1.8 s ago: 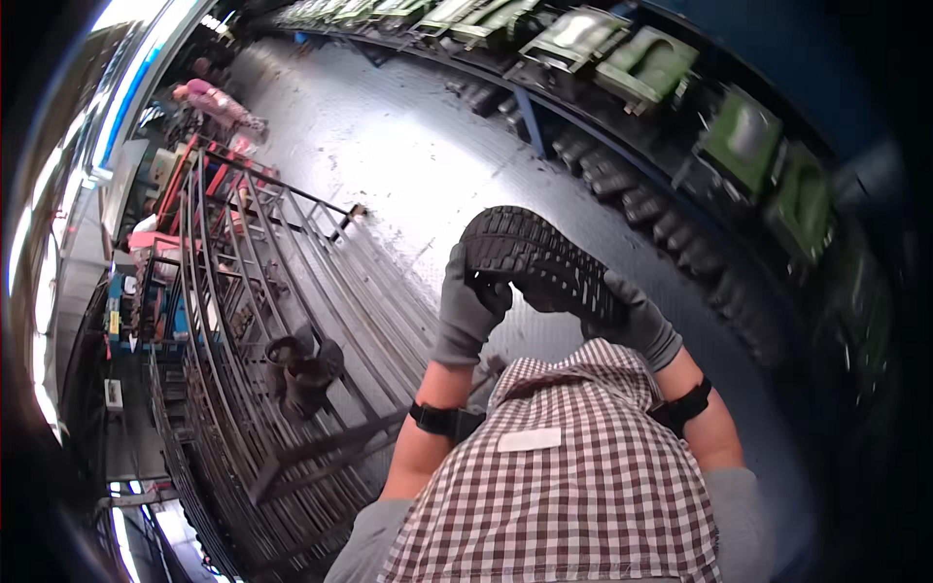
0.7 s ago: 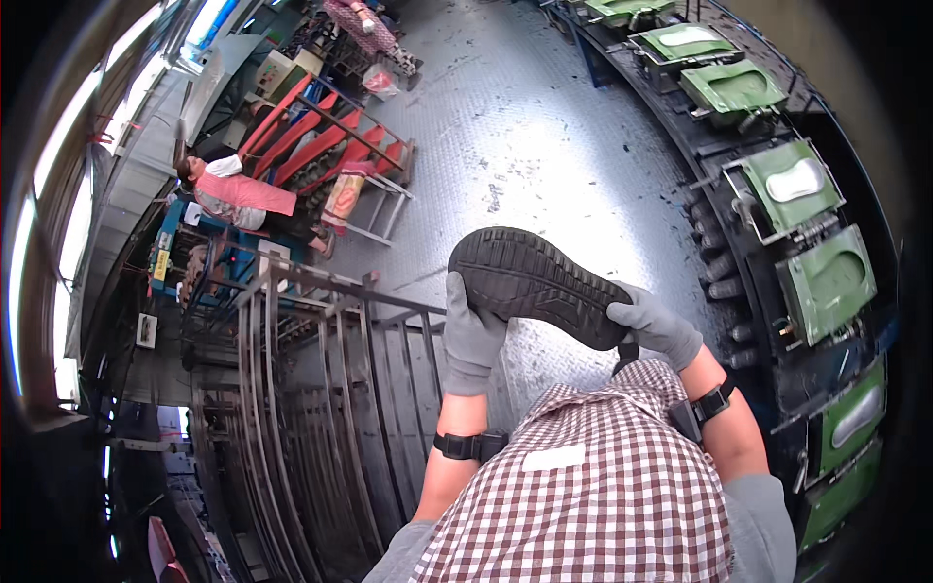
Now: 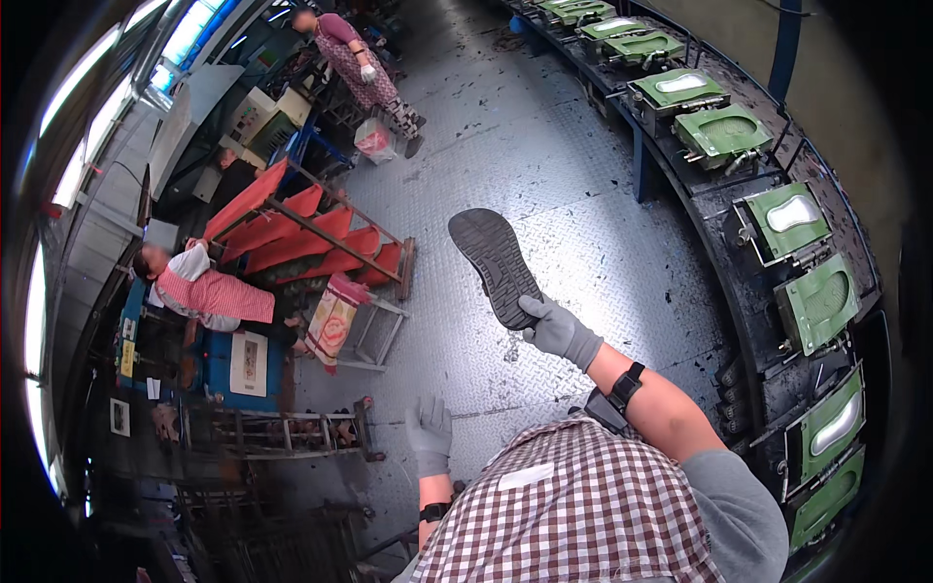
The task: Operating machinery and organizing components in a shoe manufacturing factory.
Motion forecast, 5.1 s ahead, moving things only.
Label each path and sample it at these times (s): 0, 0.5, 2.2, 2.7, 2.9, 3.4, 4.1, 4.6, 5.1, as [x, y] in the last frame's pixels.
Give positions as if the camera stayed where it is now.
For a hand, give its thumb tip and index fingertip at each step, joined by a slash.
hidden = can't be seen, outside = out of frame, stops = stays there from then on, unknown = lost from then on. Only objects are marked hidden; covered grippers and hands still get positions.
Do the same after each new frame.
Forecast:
black treaded sandal: [497, 267] [409, 98] [325, 47] [317, 50] stops
left hand: [407, 408]/[416, 397] [426, 264]/[425, 265] [365, 189]/[368, 196] [380, 210]/[381, 214] stops
right hand: [524, 297]/[513, 294] [455, 163]/[451, 167] [352, 81]/[347, 85] [445, 129]/[445, 133] [481, 144]/[482, 149] [460, 136]/[461, 140] stops

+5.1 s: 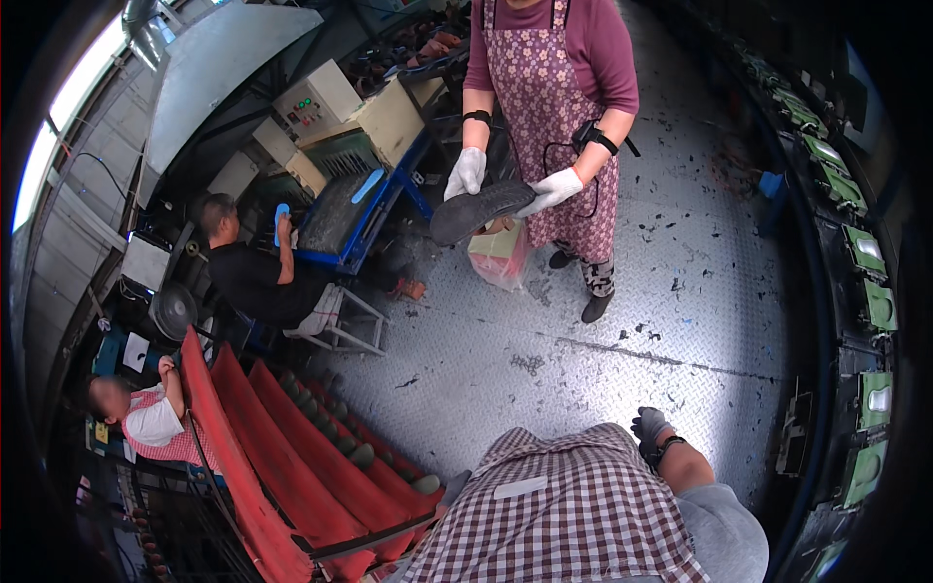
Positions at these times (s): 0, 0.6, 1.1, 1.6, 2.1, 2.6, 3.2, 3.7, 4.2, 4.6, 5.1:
right hand: [636, 409]/[633, 409] [637, 410]/[633, 410] [632, 410]/[627, 413] [636, 409]/[631, 411] [635, 411]/[630, 412] [636, 412]/[631, 411] [636, 411]/[631, 413] [635, 415]/[633, 416] [643, 449]/[644, 447] [687, 448]/[685, 446] [705, 306]/[702, 277]

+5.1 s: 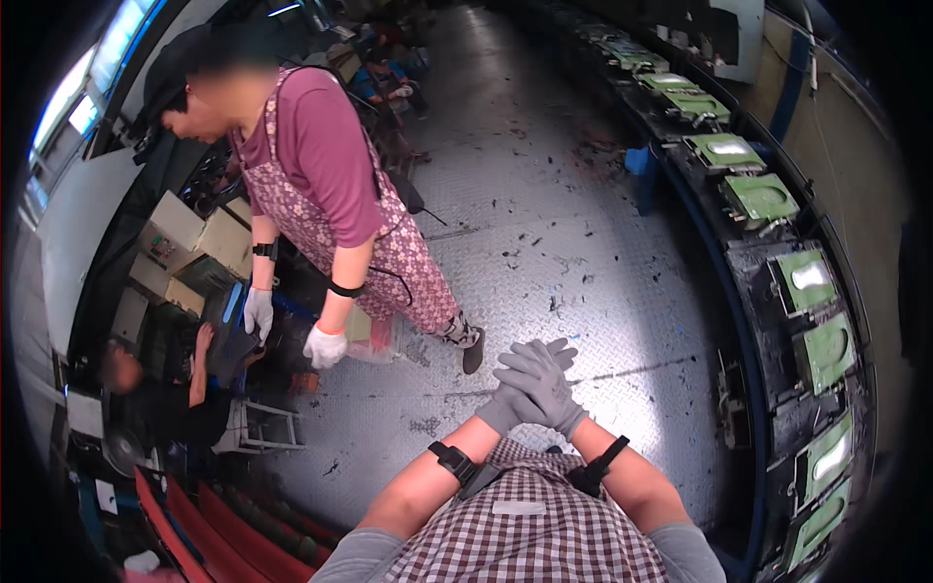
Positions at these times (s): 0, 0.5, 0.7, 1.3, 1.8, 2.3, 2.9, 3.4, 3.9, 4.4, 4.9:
left hand: [535, 354]/[551, 339] [543, 286]/[532, 252] [519, 248]/[533, 248] [484, 171]/[469, 158] [454, 146]/[460, 147] [397, 136]/[385, 144] [276, 155]/[269, 159] [249, 188]/[249, 190] stops
right hand: [518, 382]/[505, 354] [540, 292]/[525, 273] [534, 251]/[511, 235] [484, 161]/[470, 165] [444, 138]/[435, 140] [413, 134]/[394, 129] [375, 111]/[370, 115] [305, 109]/[299, 108] [291, 127]/[286, 128] stops

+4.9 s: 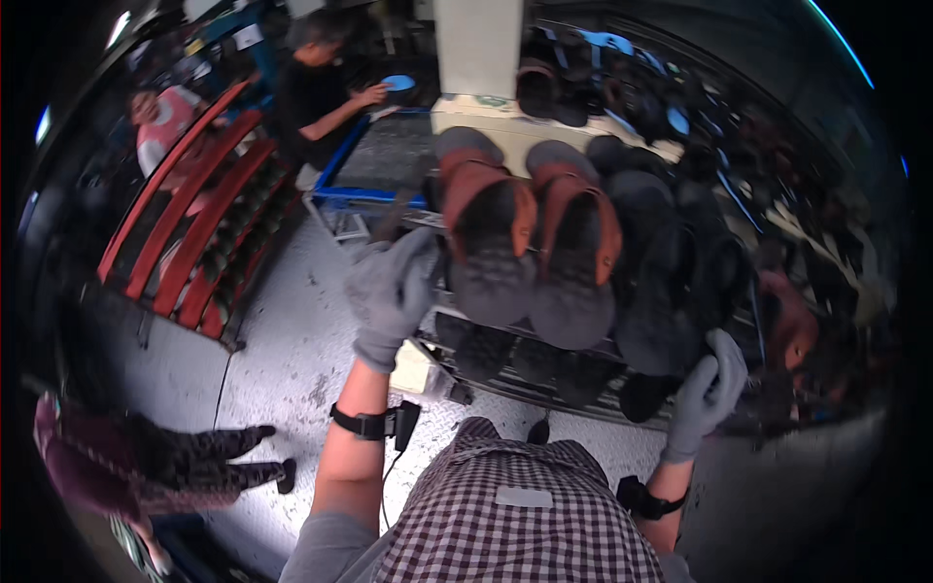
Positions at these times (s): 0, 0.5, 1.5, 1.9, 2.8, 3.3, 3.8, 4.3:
reddish-brown sandal with loose strap: [787, 324] [776, 319] [764, 314] stops
brown cross-strap sandal: [873, 420] [873, 420] [826, 347] [811, 354] [805, 350] [804, 343] [794, 338] [795, 335]
left hand: [413, 259]/[425, 234] [394, 259]/[404, 230] [359, 262]/[348, 239] [662, 369]/[679, 314] [666, 414]/[685, 398] [385, 225]/[363, 200] [477, 224]/[472, 193] [363, 220]/[355, 184]
right hand: [716, 358]/[722, 336] [789, 360]/[803, 353] [836, 355]/[851, 353] [823, 366]/[828, 344] [824, 353]/[825, 343] [826, 350]/[826, 340] [818, 349]/[817, 329] [824, 348]/[826, 329]

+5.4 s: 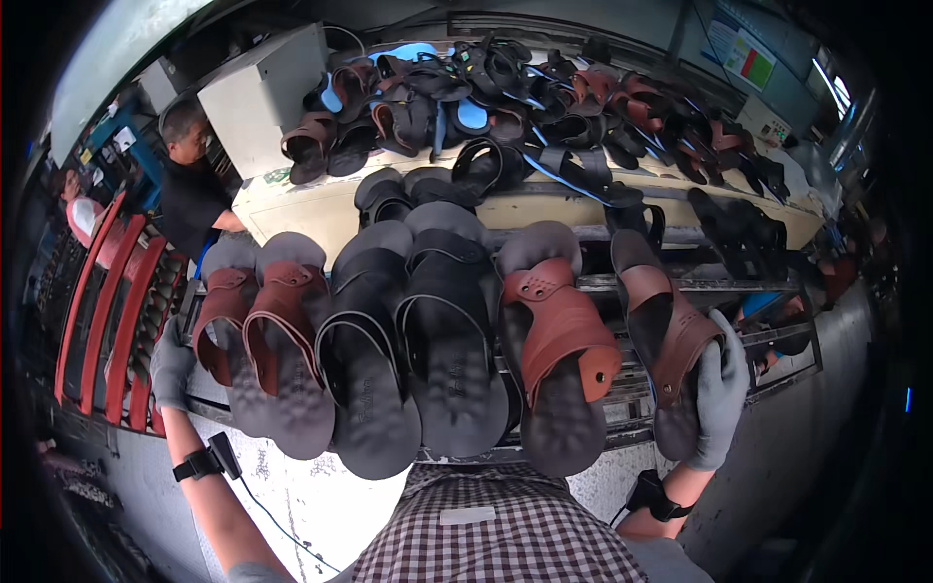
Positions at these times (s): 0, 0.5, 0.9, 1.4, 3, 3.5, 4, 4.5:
left hand: [187, 339]/[174, 314] [186, 336]/[175, 316] [187, 339]/[171, 319] [188, 343]/[176, 320] [194, 348]/[185, 311] [203, 343]/[192, 313] stops
right hand: [715, 346]/[720, 317] [703, 363]/[707, 331] [703, 375]/[703, 337] [786, 392]/[787, 361] [779, 390]/[785, 363] unknown

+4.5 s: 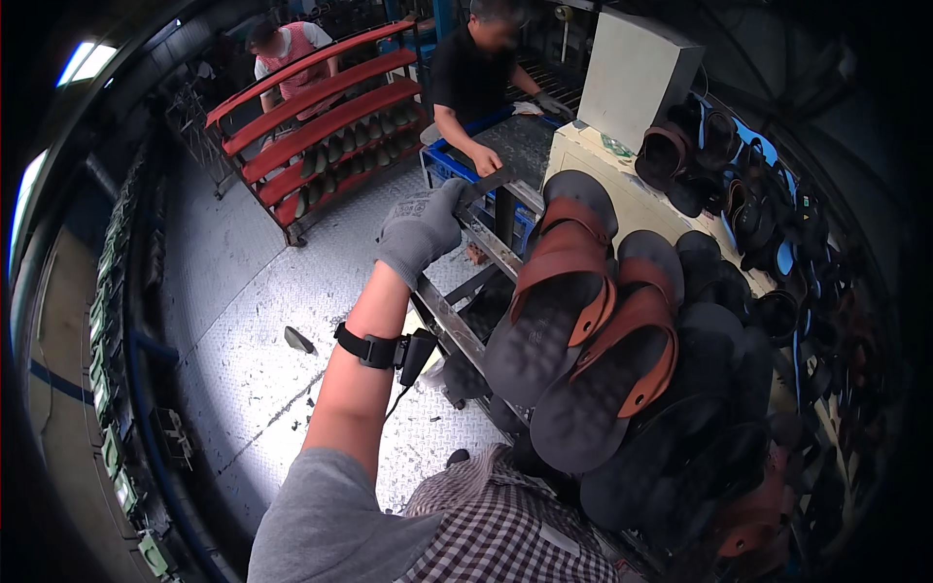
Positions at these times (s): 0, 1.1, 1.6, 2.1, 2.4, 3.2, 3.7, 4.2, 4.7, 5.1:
olive green shoe last: [299, 340] [299, 340] [299, 340] [299, 340] [299, 340] [299, 340] [299, 340] [302, 338] [250, 304] [241, 241]
left hand: [449, 216]/[458, 187] [459, 219]/[461, 192] [429, 185]/[426, 149] [347, 448]/[350, 457] [319, 450]/[323, 449] [262, 425]/[264, 427] [258, 388]/[256, 390] [253, 376]/[250, 376] [227, 326]/[240, 333] [217, 257]/[230, 259]
right hand: [784, 579]/[794, 574] outside/[773, 581] outside outside [543, 539]/[536, 540] [305, 352]/[324, 339] [289, 348]/[303, 330] [310, 351]/[314, 336] [251, 295]/[258, 311] [256, 230]/[253, 242]

